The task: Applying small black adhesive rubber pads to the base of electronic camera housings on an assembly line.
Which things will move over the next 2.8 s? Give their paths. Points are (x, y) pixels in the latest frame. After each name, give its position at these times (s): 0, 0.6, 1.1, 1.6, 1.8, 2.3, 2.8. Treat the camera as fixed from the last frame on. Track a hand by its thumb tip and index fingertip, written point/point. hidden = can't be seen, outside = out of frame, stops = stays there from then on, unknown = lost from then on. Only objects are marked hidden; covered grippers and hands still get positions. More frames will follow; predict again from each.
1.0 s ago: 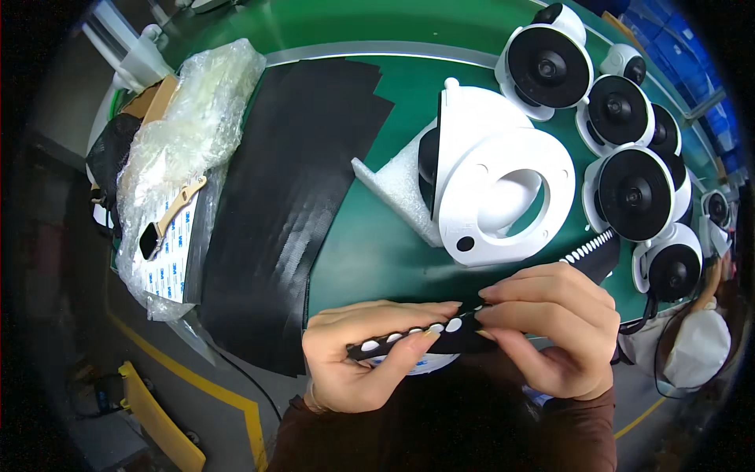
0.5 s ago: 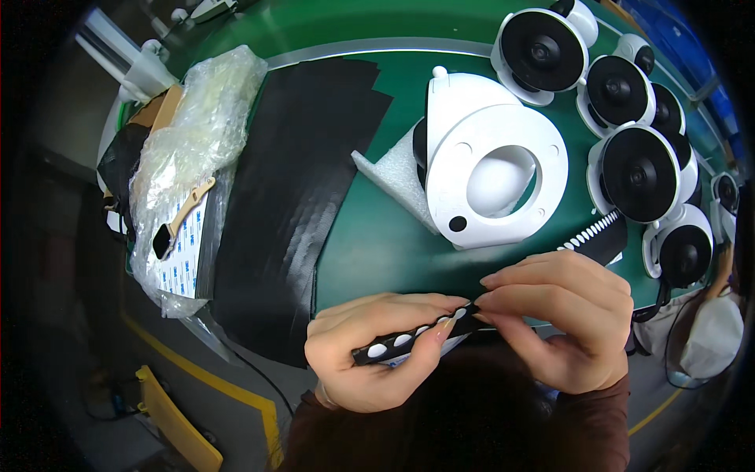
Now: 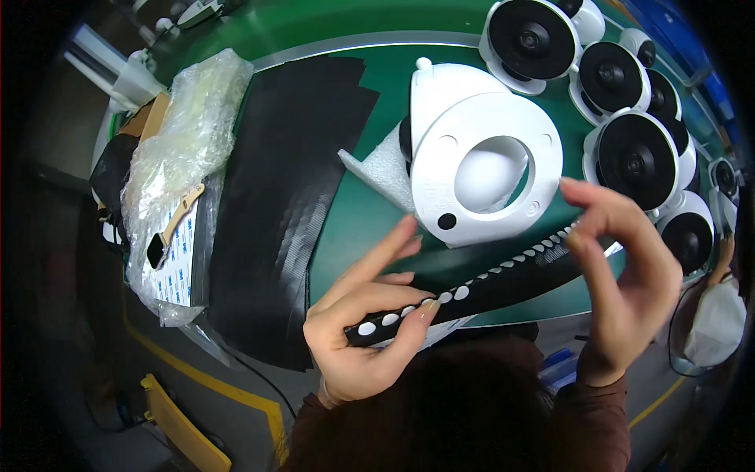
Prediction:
black strip of adhesive pads: (495, 289) (502, 283) (506, 281) (463, 307) (465, 311) (471, 313) (509, 291)
left hand: (426, 305)/(421, 292) (441, 304)/(436, 283) (442, 298)/(437, 281) (413, 318)/(414, 310) (419, 323)/(420, 315) (426, 328)/(428, 321) (425, 307)/(426, 295)
right hand: (568, 248)/(574, 240) (549, 212)/(551, 204) (545, 207)/(553, 203) (493, 306)/(496, 290) (496, 308)/(495, 292) (503, 307)/(506, 293) (581, 156)/(573, 146)

